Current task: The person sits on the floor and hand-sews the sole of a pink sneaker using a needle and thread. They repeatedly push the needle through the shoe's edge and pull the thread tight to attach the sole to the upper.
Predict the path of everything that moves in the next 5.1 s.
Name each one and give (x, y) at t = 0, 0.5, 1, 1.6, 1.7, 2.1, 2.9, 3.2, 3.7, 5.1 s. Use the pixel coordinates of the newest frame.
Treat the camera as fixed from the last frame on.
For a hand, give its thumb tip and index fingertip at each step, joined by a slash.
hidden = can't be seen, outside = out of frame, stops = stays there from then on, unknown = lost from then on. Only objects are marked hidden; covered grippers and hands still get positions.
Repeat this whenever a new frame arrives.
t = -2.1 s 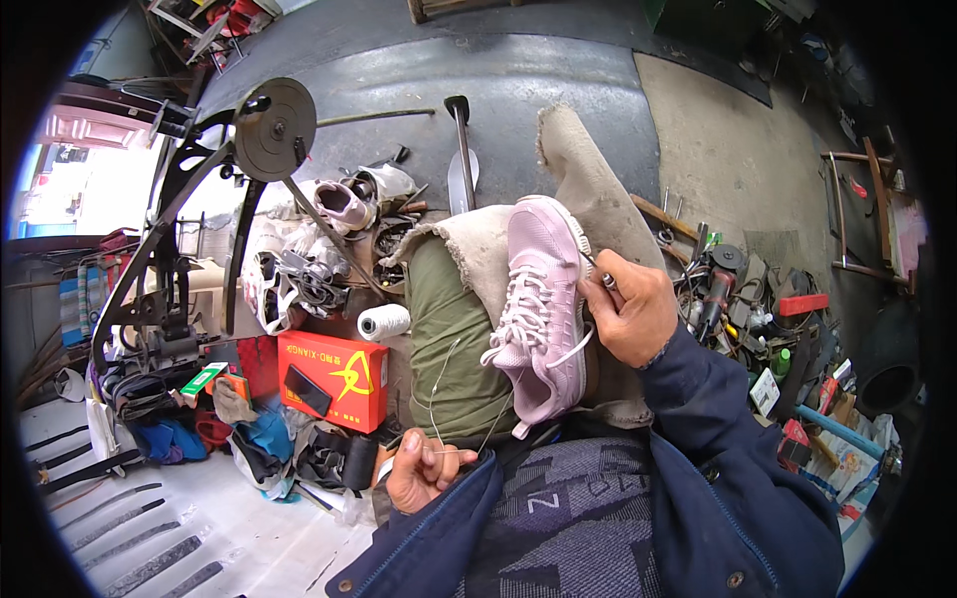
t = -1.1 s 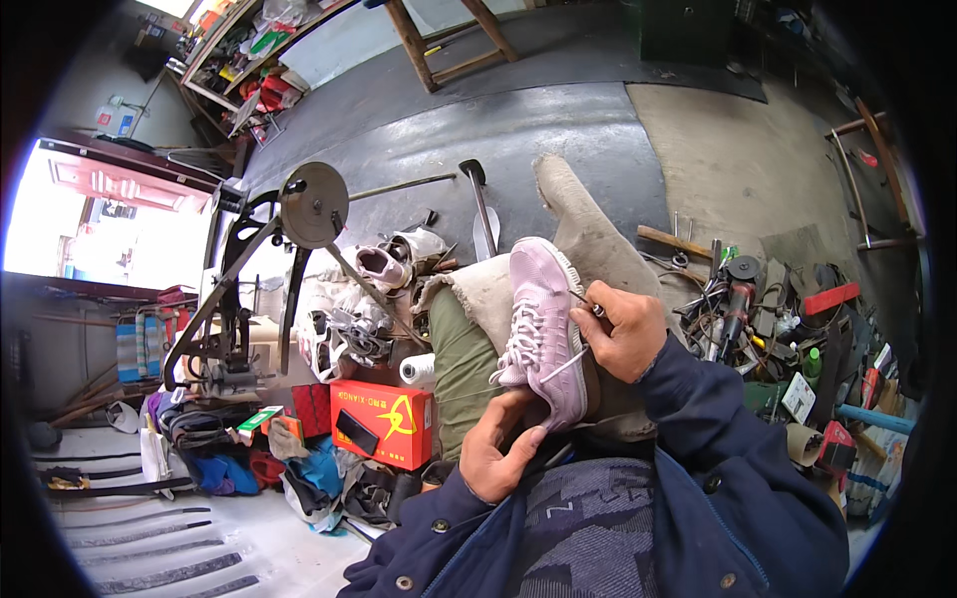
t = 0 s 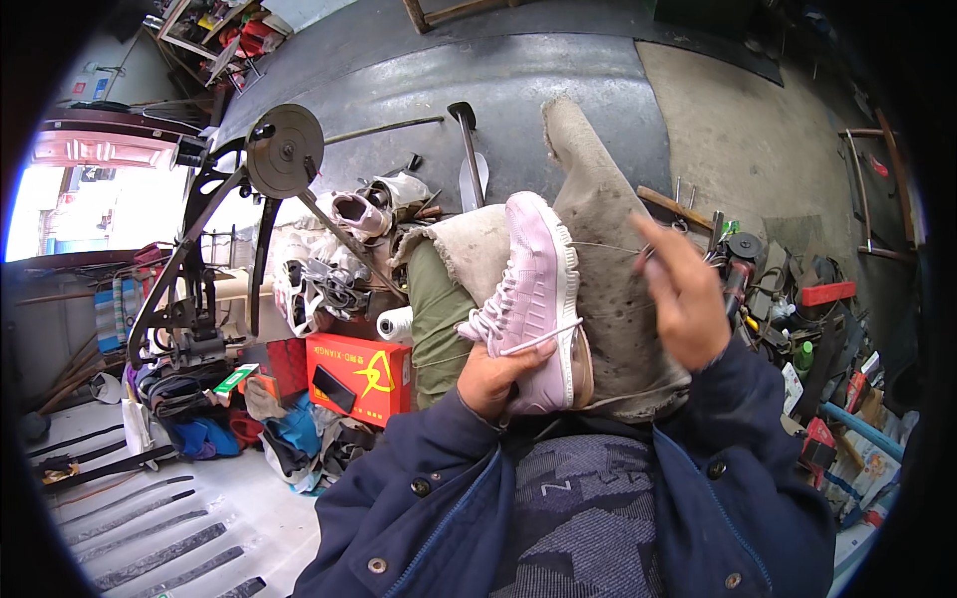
pink sneaker: (535, 303) (541, 302) (545, 298) (568, 287) (570, 279) (576, 266) (564, 285) (551, 296) (546, 296) (562, 271)
metal stitching awl needle: (649, 257) (611, 298) (620, 278) hidden hidden hidden (627, 248) (615, 255) (612, 258) (618, 234)
white sewing thread: (606, 247) (604, 245) (604, 245) hidden hidden hidden hidden (453, 335) (424, 366) (486, 320)
left hand: (548, 346)/(550, 313) (555, 350)/(554, 309) (565, 360)/(567, 312) (576, 345)/(587, 294) (578, 341)/(586, 288) (580, 334)/(590, 290) (542, 375)/(540, 343) (480, 355)/(472, 343) (488, 367)/(500, 354) (591, 307)/(582, 249)
right hand: (658, 264)/(641, 219) (615, 305)/(591, 260) (626, 286)/(594, 262) (629, 251)/(624, 255) (623, 253)/(614, 252) (611, 249)/(607, 249) (637, 252)/(627, 248) (621, 258)/(610, 252) (616, 263)/(607, 258) (613, 245)/(625, 232)

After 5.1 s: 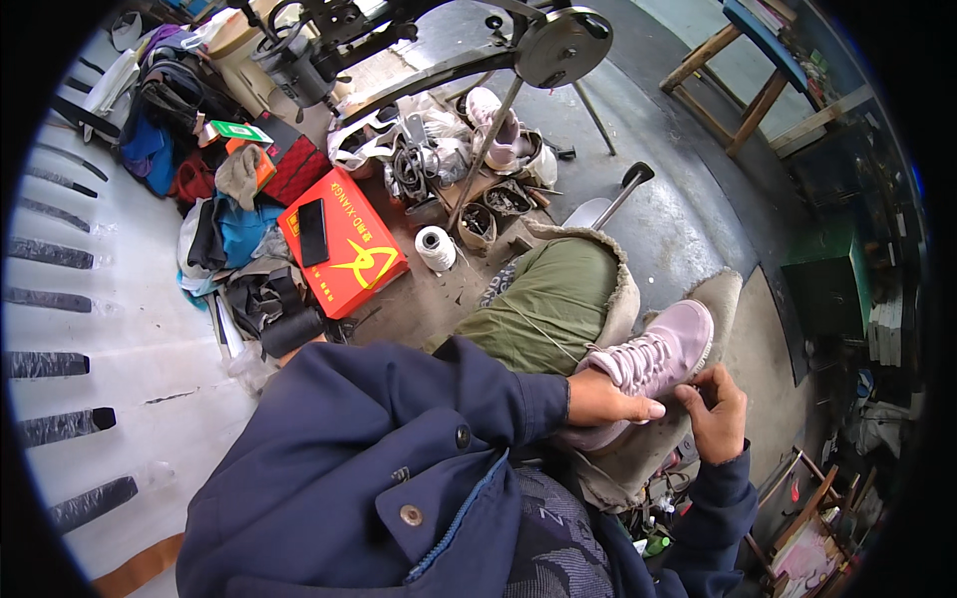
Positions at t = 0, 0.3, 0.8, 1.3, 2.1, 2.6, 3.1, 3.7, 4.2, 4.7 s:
pink sneaker: (643, 368) (640, 368) (637, 366) (637, 368) (624, 365) (653, 392) (635, 379) (636, 373) (644, 381) (638, 374)
metal stitching awl needle: (694, 384) (695, 387) (708, 432) (713, 424) (690, 395) (697, 409) (701, 355) (725, 428) (694, 367) (710, 393)
white sewing thread: (546, 335) (546, 340) (696, 384) (684, 387) (678, 370) (685, 389) (681, 348) (698, 378) (691, 355) (688, 355)
left hand: (657, 414)/(666, 369) (651, 410)/(660, 376) (639, 391)/(651, 368) (635, 382)/(647, 365) (440, 283)/(451, 271) (668, 388)/(680, 386) (683, 348)/(681, 344) (691, 329)/(680, 337) (688, 362)/(698, 362) (696, 321)/(689, 317)
right hand: (685, 387)/(698, 388) (675, 383)/(701, 395) (707, 439)/(714, 396) (700, 408)/(696, 425) (671, 395)/(678, 398) (689, 410)/(698, 372) (680, 358)/(673, 358) (711, 413)/(712, 401) (685, 360)/(699, 341) (688, 380)/(699, 357)

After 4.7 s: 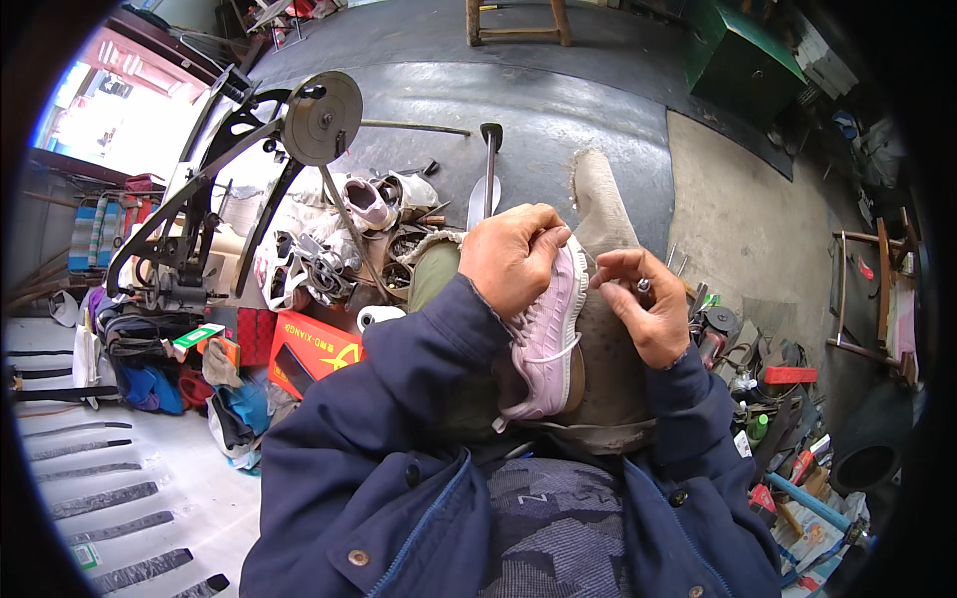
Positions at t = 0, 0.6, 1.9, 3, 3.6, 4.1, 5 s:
metal stitching awl needle: (641, 283) (636, 274) (636, 301) (625, 320) (664, 289) (593, 325) (584, 302)
white sewing thread: (588, 266) (593, 256) (605, 285) (418, 358) (435, 348) (435, 348) (441, 381)
left hand: (562, 235)/(557, 235) (568, 236)/(565, 236) (476, 307)/(478, 282) (282, 391)/(303, 400) (532, 406)/(517, 369) (521, 344)/(533, 347) (423, 419)/(418, 424)
right hand: (608, 288)/(602, 259) (595, 290)/(608, 268) (636, 296)/(634, 332) (606, 308)/(610, 317) (637, 276)/(629, 293) (569, 316)/(576, 322) (563, 309)/(583, 313)

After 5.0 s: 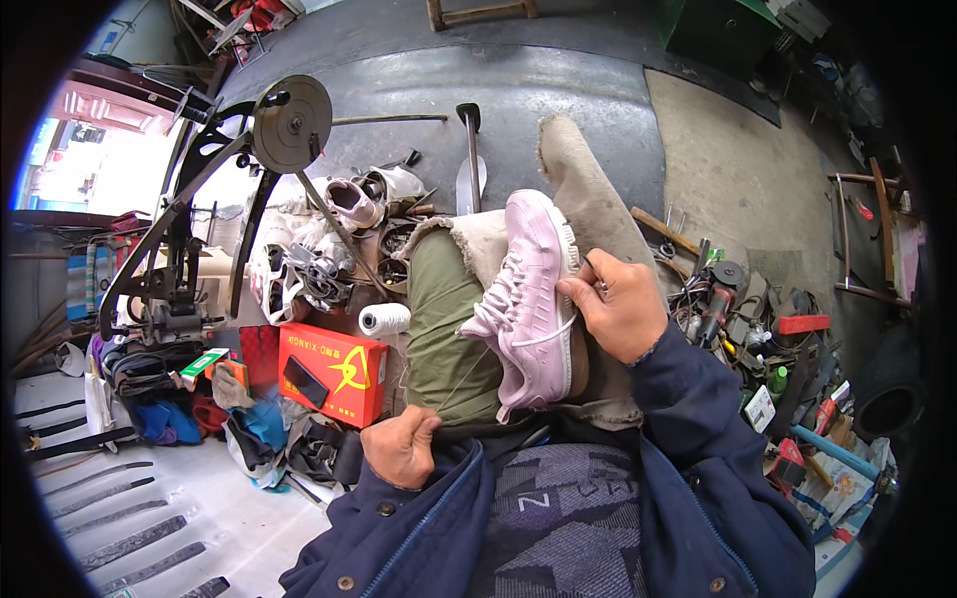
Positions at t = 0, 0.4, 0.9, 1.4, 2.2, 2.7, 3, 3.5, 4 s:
pink sneaker: (534, 302) (536, 301) (534, 303) (534, 302) (535, 304) (539, 296) (541, 324) stops
metal stitching awl needle: (586, 272) (611, 271) (600, 282) (592, 272) (592, 262) (676, 286) (639, 230) (634, 313) (634, 306)
white sewing thread: (449, 374) (425, 368) (427, 356) (428, 363) (427, 357) (606, 262) (575, 263) hidden hidden
left hand: (435, 415)/(431, 421) (359, 406)/(393, 415) (425, 382)/(438, 408) (443, 399)/(449, 427) (377, 411)/(362, 384) (562, 334)/(567, 320) (533, 319)/(557, 308) (537, 320)/(560, 308) (536, 318)/(554, 300)
right hand: (564, 283)/(586, 284) (569, 275)/(592, 261) (561, 282)/(600, 291) (561, 273)/(593, 283) (566, 268)/(589, 275) (649, 268)/(641, 276) (617, 215)/(611, 247) (595, 292)/(591, 320) (595, 288)/(592, 316)

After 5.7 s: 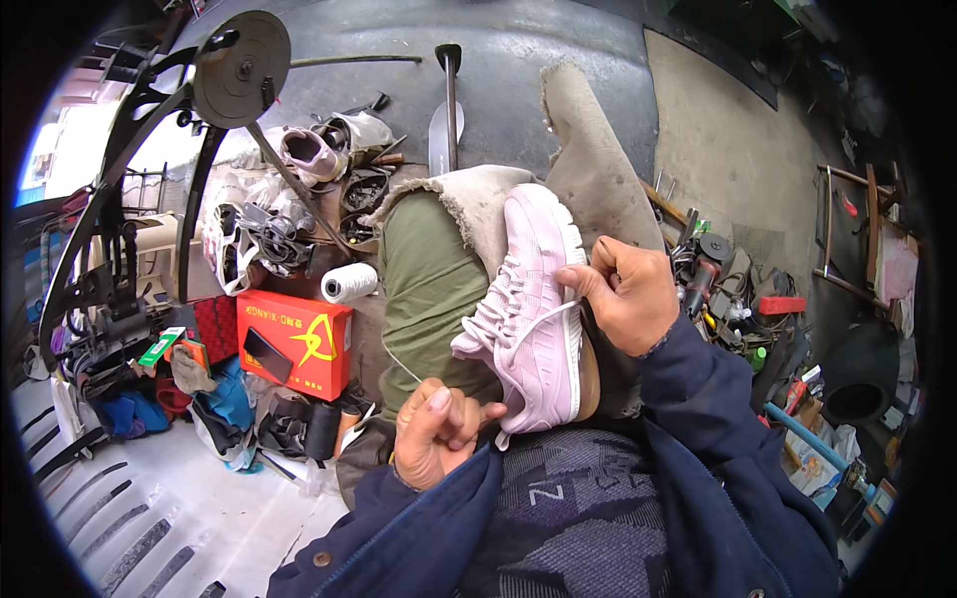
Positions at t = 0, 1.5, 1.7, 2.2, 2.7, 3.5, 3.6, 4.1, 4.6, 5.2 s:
pink sneaker: (535, 309) (545, 310) (544, 310) (543, 305) (544, 301) (552, 299) (553, 304) (553, 304) (562, 285) (569, 268)
metal stitching awl needle: (595, 271) (618, 316) (622, 315) (616, 274) (608, 265) (608, 268) (607, 267) (612, 263) (622, 261) (631, 223)
white sewing thread: (404, 363) (607, 255) (607, 255) (607, 255) (607, 255) (541, 319) (531, 328) (477, 376) hidden hidden
left hand: (439, 392)/(441, 419) (576, 363)/(570, 314) (574, 363)/(570, 316) (571, 360)/(567, 312) (561, 358)/(564, 300) (580, 359)/(578, 295) (574, 369)/(577, 313) (502, 419)/(496, 421) (589, 338)/(578, 279) (601, 284)/(610, 252)
right hand: (561, 273)/(605, 285) (621, 321)/(606, 281) (625, 319)/(605, 279) (630, 279)/(604, 272) (620, 285)/(601, 275) (617, 277)/(609, 271) (616, 277)/(608, 270) (616, 273)/(609, 264) (624, 266)/(623, 262) (633, 239)/(636, 234)

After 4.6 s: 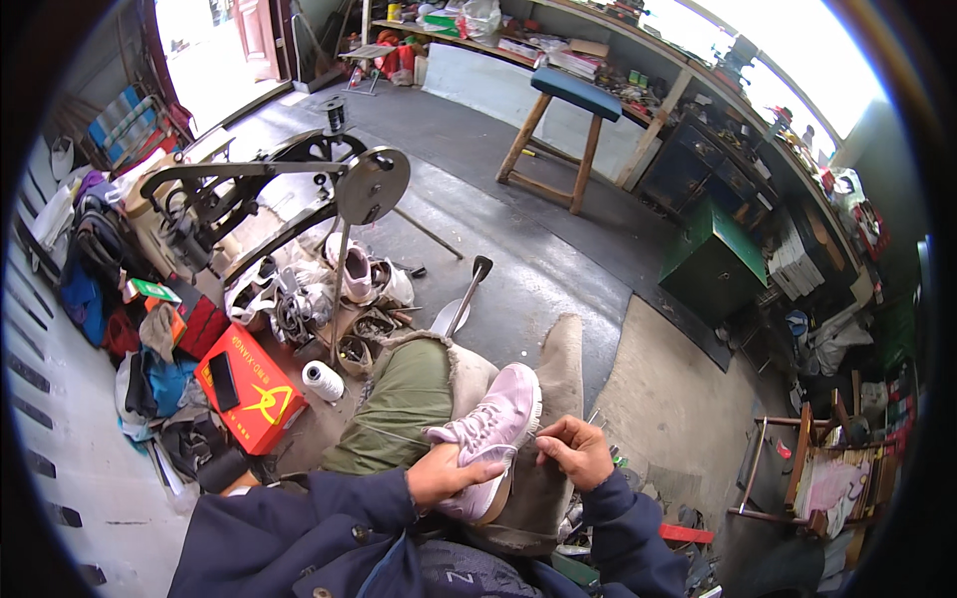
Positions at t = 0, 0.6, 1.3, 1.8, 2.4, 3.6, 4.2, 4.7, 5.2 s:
metal stitching awl needle: (538, 438) (554, 415) (563, 429) (599, 448) (571, 435) (532, 456) (543, 439) (571, 444) (550, 435)
white sewing thread: hidden hidden (442, 425) (597, 427) (569, 428) (542, 436) (509, 425) (539, 404) (520, 400)
left hand: (499, 469)/(504, 440) (519, 439)/(533, 429) (509, 464)/(520, 422) (504, 461)/(510, 428) (495, 457)/(502, 451) (522, 431)/(531, 427) (513, 399)/(511, 395) (513, 403)/(517, 399) (506, 391)/(511, 384)
right hand: (539, 441)/(539, 440) (551, 425)/(555, 424) (539, 436)/(568, 432) (595, 449)/(597, 422) (545, 441)/(565, 445) (533, 470)/(537, 447) (539, 443)/(543, 437) (549, 436)/(550, 422) (522, 433)/(526, 407)

